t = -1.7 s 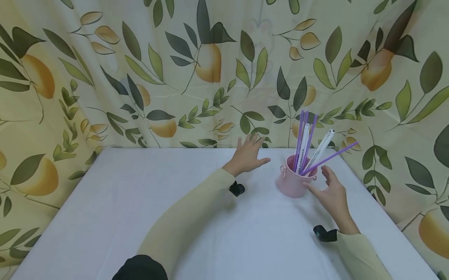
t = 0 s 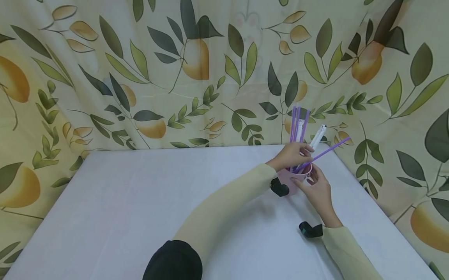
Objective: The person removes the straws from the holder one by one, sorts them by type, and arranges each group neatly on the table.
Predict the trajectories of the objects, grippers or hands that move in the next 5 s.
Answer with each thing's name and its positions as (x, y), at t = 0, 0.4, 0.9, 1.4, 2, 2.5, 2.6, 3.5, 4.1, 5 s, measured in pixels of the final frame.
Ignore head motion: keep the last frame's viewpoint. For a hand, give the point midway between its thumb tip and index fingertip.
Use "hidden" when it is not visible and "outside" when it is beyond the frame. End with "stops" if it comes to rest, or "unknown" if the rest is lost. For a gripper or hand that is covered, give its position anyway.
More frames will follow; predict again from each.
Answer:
purple plastic straw: (320, 156) (324, 159) (321, 152) (315, 118) (268, 113) (219, 133) (209, 137) (134, 167) (123, 181) (116, 195)
left hand: (320, 155) (324, 163) (323, 157) (322, 122) (278, 113) (233, 130) (224, 133) (159, 153) (149, 167) (149, 179)

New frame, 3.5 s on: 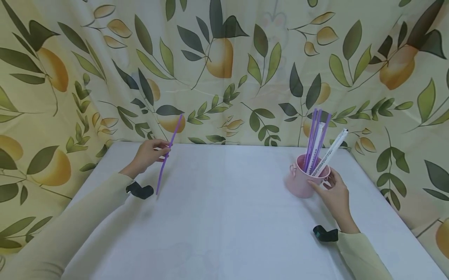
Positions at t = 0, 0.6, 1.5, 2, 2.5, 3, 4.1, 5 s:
purple plastic straw: (166, 156) (155, 168) (155, 180) stops
left hand: (179, 147) (168, 160) (167, 171) (164, 167) (172, 150) (198, 142) (278, 140) (331, 155)

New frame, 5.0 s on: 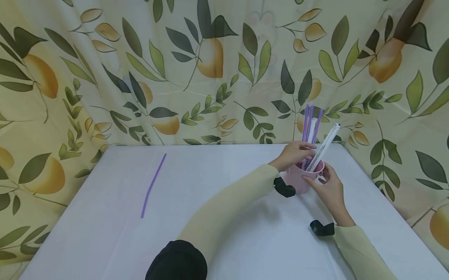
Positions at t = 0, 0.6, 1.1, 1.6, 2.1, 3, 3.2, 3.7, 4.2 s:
white paper-wrapped straw: (322, 149) (325, 151) (330, 159) (324, 155) (322, 148) (307, 115) (299, 111) (269, 127) (236, 143)
left hand: (324, 150) (328, 153) (331, 164) (328, 158) (327, 149) (313, 114) (305, 112) (277, 125) (245, 138)

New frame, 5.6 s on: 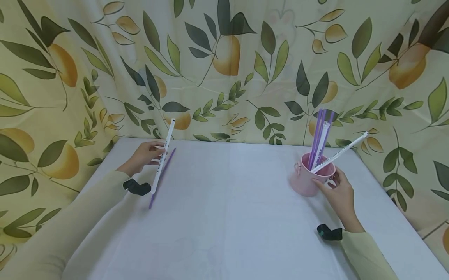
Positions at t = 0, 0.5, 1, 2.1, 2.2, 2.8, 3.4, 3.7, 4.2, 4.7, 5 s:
white paper-wrapped straw: (163, 156) (151, 165) (151, 170) (143, 172) (143, 172) (143, 173) stops
left hand: (174, 148) (161, 158) (161, 164) (153, 166) (152, 166) (151, 166) (152, 151) (171, 143) (249, 131) (320, 138) (335, 147)

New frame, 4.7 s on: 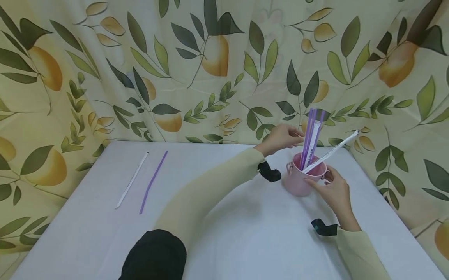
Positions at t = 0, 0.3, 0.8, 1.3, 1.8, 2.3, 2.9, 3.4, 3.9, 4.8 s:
white paper-wrapped straw: (329, 154) (329, 154) (329, 154) (334, 155) (327, 140) (319, 118) (303, 115) (273, 124) (240, 131) (163, 152)
left hand: (311, 138) (326, 147) (327, 159) (326, 163) (324, 153) (319, 135) (303, 134) (275, 143) (242, 148) (167, 158)

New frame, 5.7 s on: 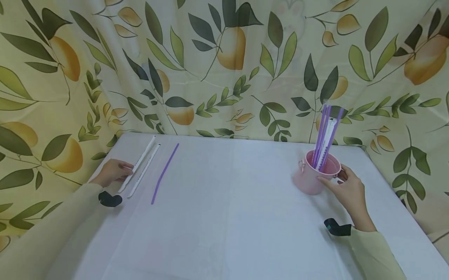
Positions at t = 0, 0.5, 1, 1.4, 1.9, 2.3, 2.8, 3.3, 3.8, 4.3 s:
left hand: (142, 170) (142, 172) (141, 173) (141, 173) (138, 168) (143, 152) (179, 135) (222, 125) (267, 122) (302, 127)

